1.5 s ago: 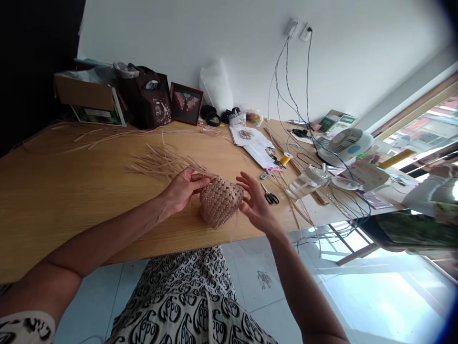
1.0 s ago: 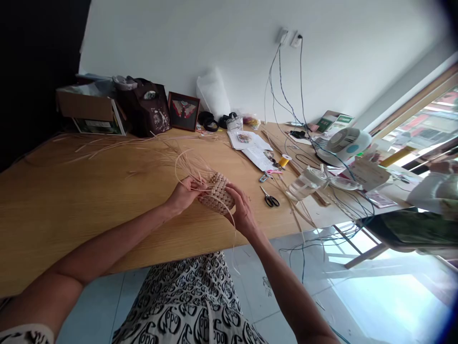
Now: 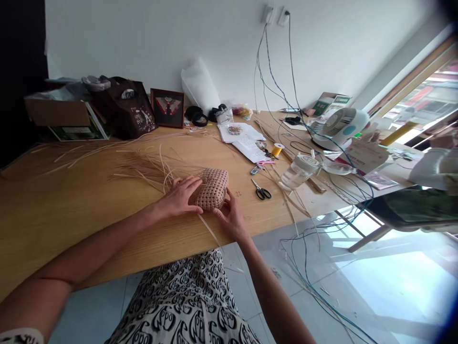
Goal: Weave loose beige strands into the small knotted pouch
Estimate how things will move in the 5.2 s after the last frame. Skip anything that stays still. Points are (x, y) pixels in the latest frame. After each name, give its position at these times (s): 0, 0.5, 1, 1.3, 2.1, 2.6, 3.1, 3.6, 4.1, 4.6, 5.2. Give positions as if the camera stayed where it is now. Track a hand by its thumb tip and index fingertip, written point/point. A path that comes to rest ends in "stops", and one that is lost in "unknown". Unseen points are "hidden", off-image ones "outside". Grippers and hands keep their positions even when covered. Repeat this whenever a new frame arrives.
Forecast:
small beige woven pouch with loose strands: (212, 189) (216, 187) (220, 186) (219, 185) (214, 173) (208, 172) stops

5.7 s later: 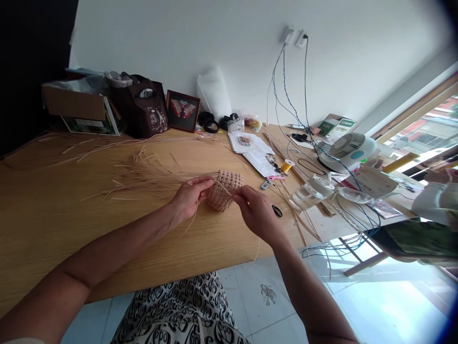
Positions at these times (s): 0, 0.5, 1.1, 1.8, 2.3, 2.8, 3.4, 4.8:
small beige woven pouch with loose strands: (225, 190) (225, 199) (225, 199) (224, 199) (228, 197) (227, 198) (230, 198) (219, 212)
left hand: (216, 183)/(214, 179) (223, 188)/(222, 185) (224, 189)/(221, 188) (224, 189)/(224, 187) (224, 188)/(224, 188) (224, 188)/(225, 184) (220, 189)/(221, 186) (216, 187)/(215, 188)
right hand: (236, 196)/(235, 204) (226, 188)/(224, 187) (228, 185)/(226, 184) (220, 183)/(220, 184) (230, 178)/(222, 179) (228, 179)/(220, 179) (226, 181)/(217, 184) (230, 175)/(222, 180)

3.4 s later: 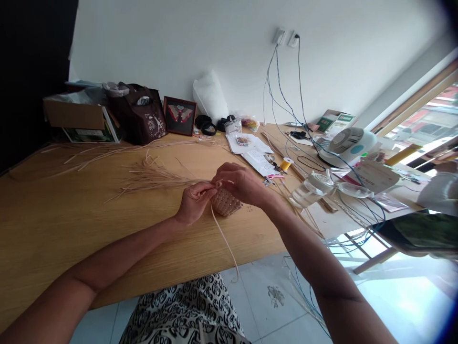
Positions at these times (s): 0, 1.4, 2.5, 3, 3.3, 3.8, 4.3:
small beige woven pouch with loose strands: (227, 199) (216, 213) (216, 214) (217, 212) (217, 211) (220, 210) (216, 212)
left hand: (217, 191)/(218, 188) (212, 189)/(212, 190) (220, 185)/(220, 182) (224, 180)/(221, 185) stops
right hand: (222, 183)/(213, 186) (225, 177)/(218, 182) (224, 196)/(226, 205) (233, 201)/(229, 208) (232, 201)/(228, 206) (217, 227)/(211, 229) (225, 210)/(217, 212)

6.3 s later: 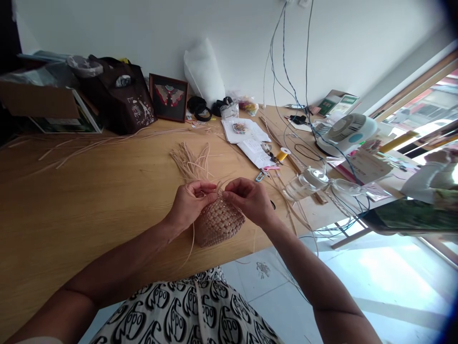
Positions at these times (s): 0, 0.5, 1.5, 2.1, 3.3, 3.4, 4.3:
right hand: (222, 195)/(226, 193) (222, 196)/(228, 191) (222, 193)/(227, 186) (222, 191)/(226, 184) (219, 187)/(214, 184) (219, 188)/(214, 185) unknown

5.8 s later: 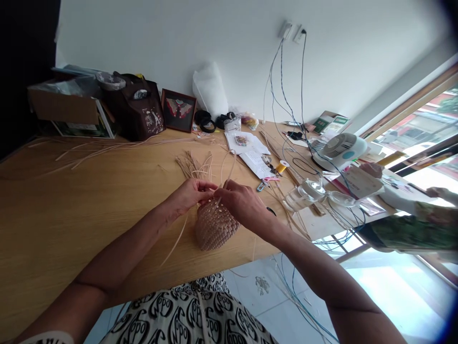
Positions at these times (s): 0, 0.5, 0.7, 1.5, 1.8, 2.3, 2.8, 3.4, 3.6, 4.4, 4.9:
left hand: (220, 196)/(220, 192) (219, 194)/(216, 196) (220, 192)/(216, 197) (222, 195)/(218, 199) (224, 197)/(221, 198) (225, 201)/(219, 204) (223, 194)/(214, 202) (216, 189)/(215, 197) stops
right hand: (224, 198)/(215, 198) (231, 222)/(220, 230) (232, 225)/(217, 229) (246, 191)/(244, 195) (212, 184)/(212, 186) (210, 175)/(213, 179) (220, 201)/(216, 206) (226, 207)/(221, 212) (227, 201)/(222, 204) (226, 201)/(218, 200) (239, 201)/(236, 206)

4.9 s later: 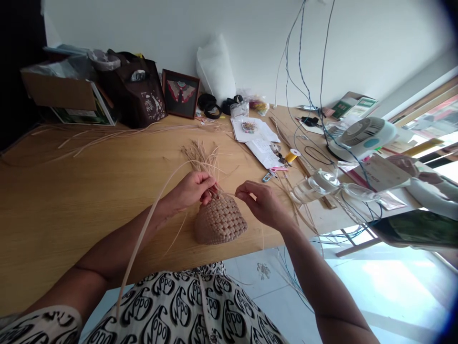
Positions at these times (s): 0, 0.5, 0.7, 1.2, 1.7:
small beige woven pouch with loose strands: (220, 218) (222, 212) (228, 202) (225, 198) (219, 197)
right hand: (240, 193)/(237, 198) (227, 234)/(235, 202) (236, 220)/(233, 193) (230, 194)/(229, 185) (217, 188)/(215, 182)

